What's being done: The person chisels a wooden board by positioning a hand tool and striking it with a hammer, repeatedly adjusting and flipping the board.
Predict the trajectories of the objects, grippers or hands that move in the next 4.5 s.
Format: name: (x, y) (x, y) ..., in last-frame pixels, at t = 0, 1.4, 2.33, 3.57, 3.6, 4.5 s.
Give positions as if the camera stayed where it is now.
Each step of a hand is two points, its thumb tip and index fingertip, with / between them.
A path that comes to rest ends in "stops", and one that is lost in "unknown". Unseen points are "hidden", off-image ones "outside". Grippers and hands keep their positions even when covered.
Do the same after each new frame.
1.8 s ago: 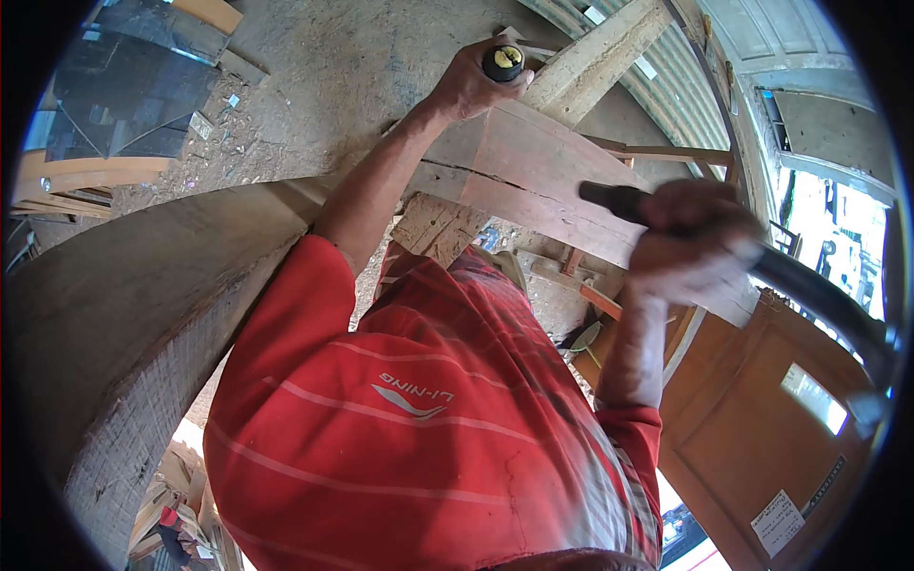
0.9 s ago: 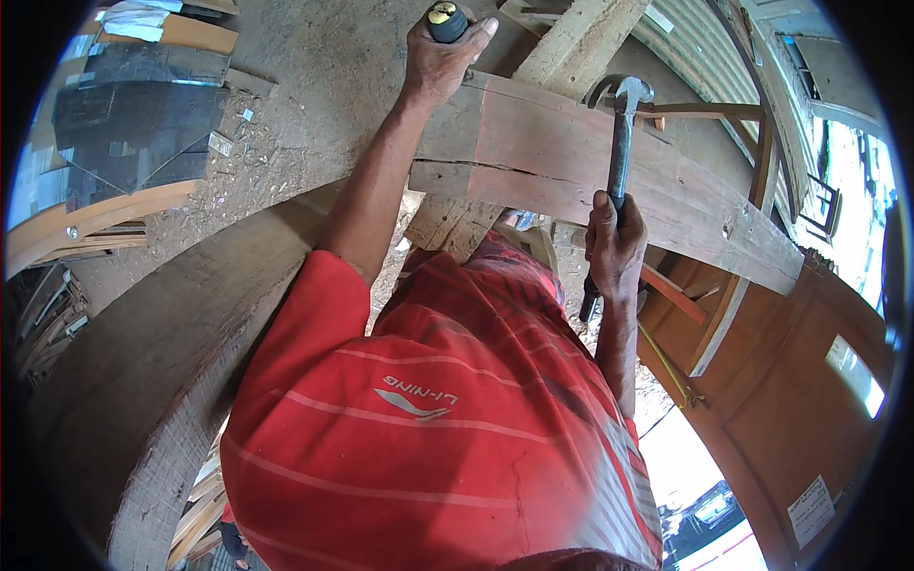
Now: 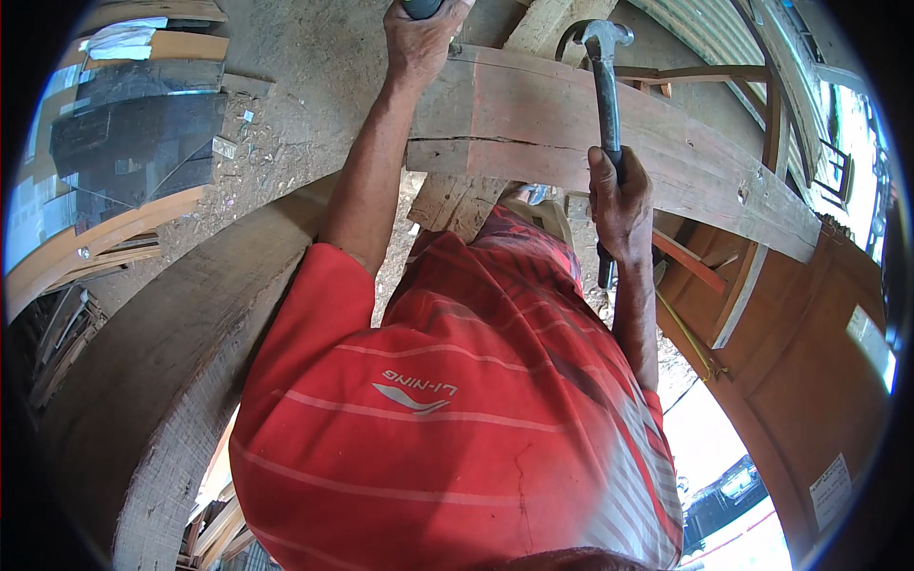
claw hammer with black grip: (610, 131) hidden (610, 155) (608, 145) stops
chisel with black and yellow handle: (424, 9) (466, 15) (393, 15) (421, 12) stops
left hand: outside/(449, 5) (497, 18)/(480, 15) outside outside/(439, 2) outside/(439, 2) outside/(448, 6)
right hand: (593, 149)/(600, 174) (755, 100)/(716, 97) (596, 166)/(599, 186) (596, 158)/(598, 181) stops

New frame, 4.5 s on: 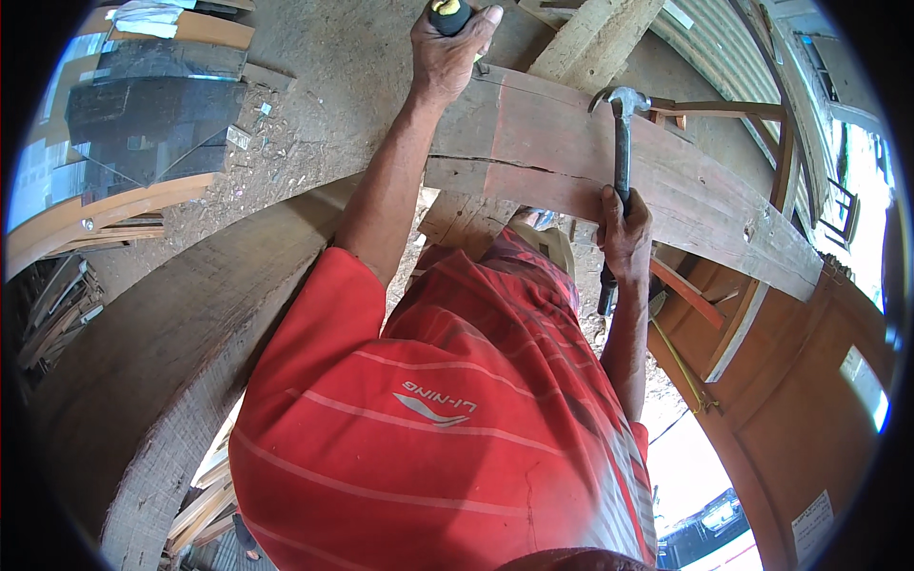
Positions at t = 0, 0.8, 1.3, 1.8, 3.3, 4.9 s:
claw hammer with black grip: (623, 178) (550, 109) (640, 137) (630, 151) (626, 117) (630, 227)
chisel with black and yellow handle: (453, 20) (467, 33) (497, 39) (434, 24) (498, 49) (393, 107)
left hand: (494, 17)/(482, 23) (513, 32)/(498, 30) (528, 44)/(512, 38) (473, 12)/(461, 9) (533, 49)/(514, 32) (422, 100)/(407, 102)
right hand: (609, 187)/(609, 213) (543, 138)/(569, 149) (606, 149)/(615, 153) (609, 166)/(615, 191) (603, 160)/(614, 168) (618, 236)/(614, 246)

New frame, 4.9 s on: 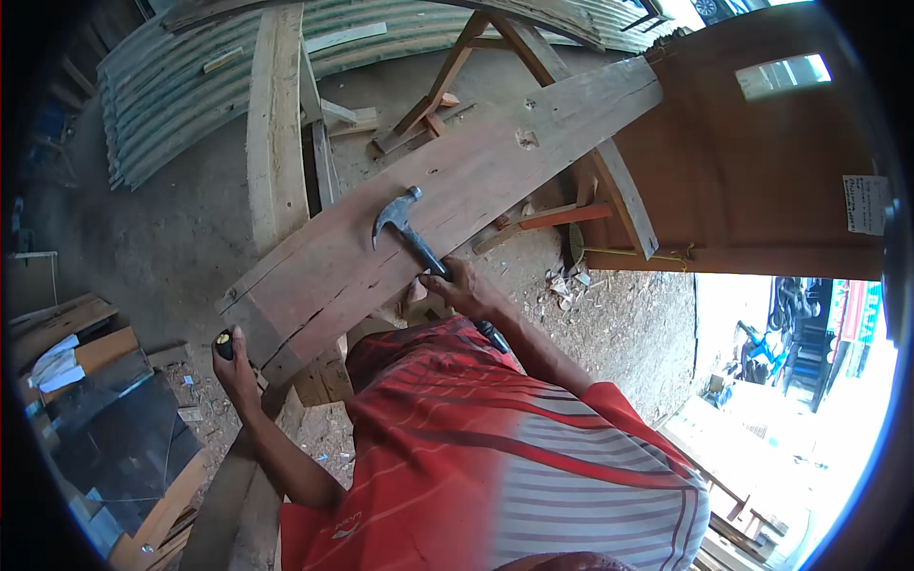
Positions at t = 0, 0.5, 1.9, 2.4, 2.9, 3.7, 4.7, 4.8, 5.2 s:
claw hammer with black grip: (430, 260) (420, 253) (498, 239) (557, 173) (574, 169) (600, 139) (540, 192) (493, 190) (431, 236)
chisel with black and yellow handle: (228, 350) (220, 345) (374, 362) (371, 350) (366, 333) (309, 368) (231, 361) (224, 360) (208, 357)
long cracked wooden board: (457, 186) (457, 186) (457, 186) (457, 186) (456, 186) (462, 192) (389, 164) stops
left hand: (235, 332)/(233, 336) (222, 323)/(220, 315) (378, 345)/(368, 343) (340, 308)/(358, 308) (333, 302)/(344, 297) (326, 329)/(318, 346) (332, 147)/(299, 151) (353, 147)/(330, 169) (204, 329)/(212, 338)
right hand: (423, 280)/(439, 281) (422, 274)/(434, 276) (495, 246)/(502, 257) (544, 172)/(539, 189) (560, 152)/(558, 167) (579, 134)/(584, 148) (515, 184)/(520, 197) (472, 203)/(483, 212) (422, 253)/(441, 253)

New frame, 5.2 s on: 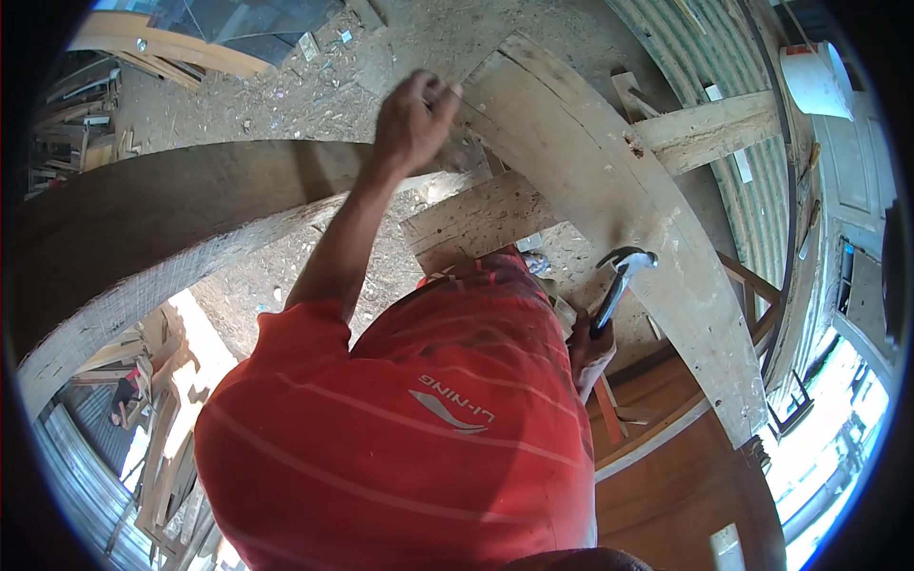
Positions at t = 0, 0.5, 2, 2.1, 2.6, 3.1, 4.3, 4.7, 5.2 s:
claw hammer with black grip: (601, 317) (610, 310) (630, 337) (620, 338) (615, 356) (580, 369) (568, 293) (513, 222) (503, 185)
chisel with black and yellow handle: (430, 97) (434, 142) (440, 81) (442, 79) (462, 74) (412, 108) (428, 112) (441, 125) (444, 119)
long cracked wooden board: (646, 228) (646, 228) (651, 278) (649, 278) (643, 286) (619, 287) stops
left hand: (470, 93)/(451, 96) (454, 137)/(437, 139) (467, 75)/(445, 74) (471, 75)/(450, 73) (493, 73)/(466, 72) (427, 68)/(421, 73) (468, 117)/(453, 114) (478, 127)/(462, 117) (475, 121)/(459, 119)
right hand: (585, 313)/(585, 327) (590, 304)/(588, 320) (657, 341)/(647, 334) (653, 340)/(647, 333) (647, 358)/(635, 345) (588, 352)/(577, 349) (551, 289)/(549, 300) (487, 239)/(519, 228) (481, 214)/(511, 217)

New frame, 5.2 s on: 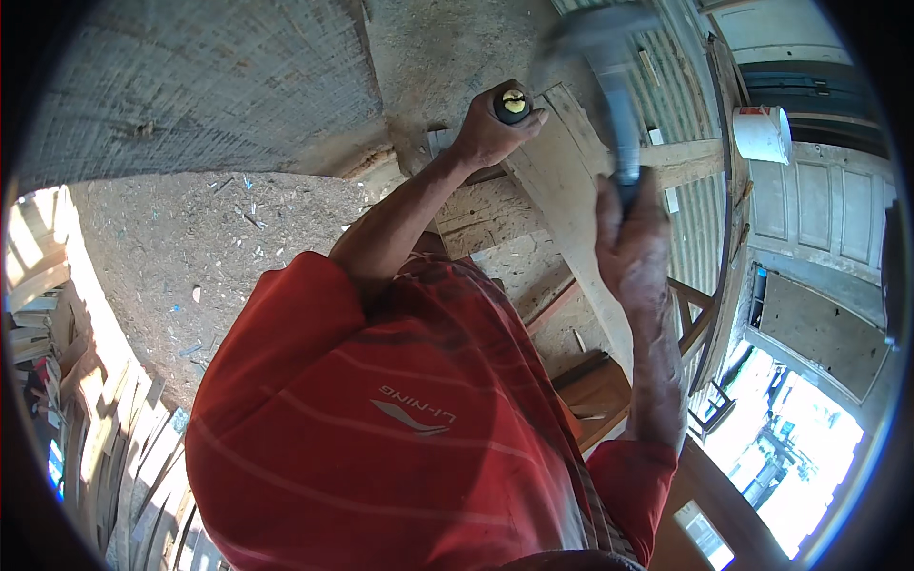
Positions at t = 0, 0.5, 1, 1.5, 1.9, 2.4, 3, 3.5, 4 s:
claw hammer with black grip: (626, 164) (653, 151) (732, 155) (737, 150) (749, 72) (713, 106) (600, 236) (574, 301) (566, 307)
chisel with black and yellow handle: (511, 107) (504, 103) (508, 100) (504, 96) (498, 97) (496, 99) (485, 107) (498, 112) (551, 237)
left hand: (539, 117)/(527, 111) (536, 110)/(523, 109) (536, 110)/(526, 113) (530, 109)/(523, 107) (525, 104)/(518, 99) (524, 107)/(518, 104) (499, 92)/(492, 84) (525, 103)/(513, 101) (556, 244)/(573, 232)
right hand: (605, 181)/(619, 190) (625, 169)/(630, 169) (675, 166)/(668, 167) (686, 141)/(667, 154) (681, 60)/(665, 92) (671, 45)/(649, 61) (585, 250)/(584, 263) (564, 302)/(560, 313) (554, 308)/(544, 324)

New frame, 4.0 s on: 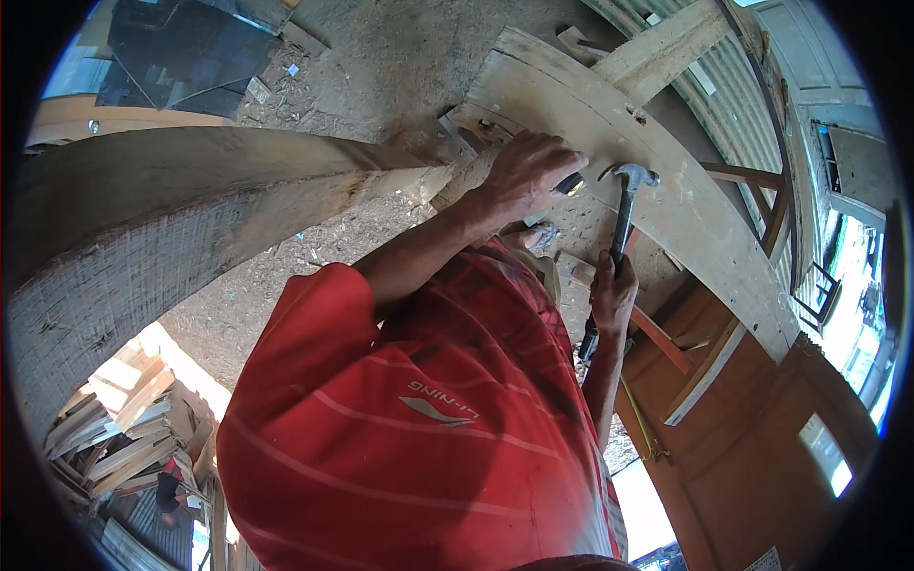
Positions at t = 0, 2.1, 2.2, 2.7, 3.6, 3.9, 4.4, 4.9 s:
claw hammer with black grip: (618, 246) (708, 316) (632, 296) (574, 236) (553, 247) (615, 275) (619, 308) (619, 294)
chisel with black and yellow handle: (563, 181) (569, 159) (582, 165) (570, 160) (561, 163) (558, 165) (573, 174) (563, 170)
left hand: (573, 185)/(582, 166) (572, 158)/(568, 146) (577, 162)/(574, 149) (569, 159)/(566, 146) (555, 168)/(559, 149) (553, 173)/(562, 149) (565, 185)/(579, 158) (571, 169)/(563, 154)
right hand: (604, 252)/(602, 270) (672, 275)/(645, 289) (604, 264)/(597, 278) (570, 250)/(568, 259) (538, 253)/(542, 253) (590, 268)/(587, 284) (604, 301)/(594, 318) (602, 286)/(598, 299)

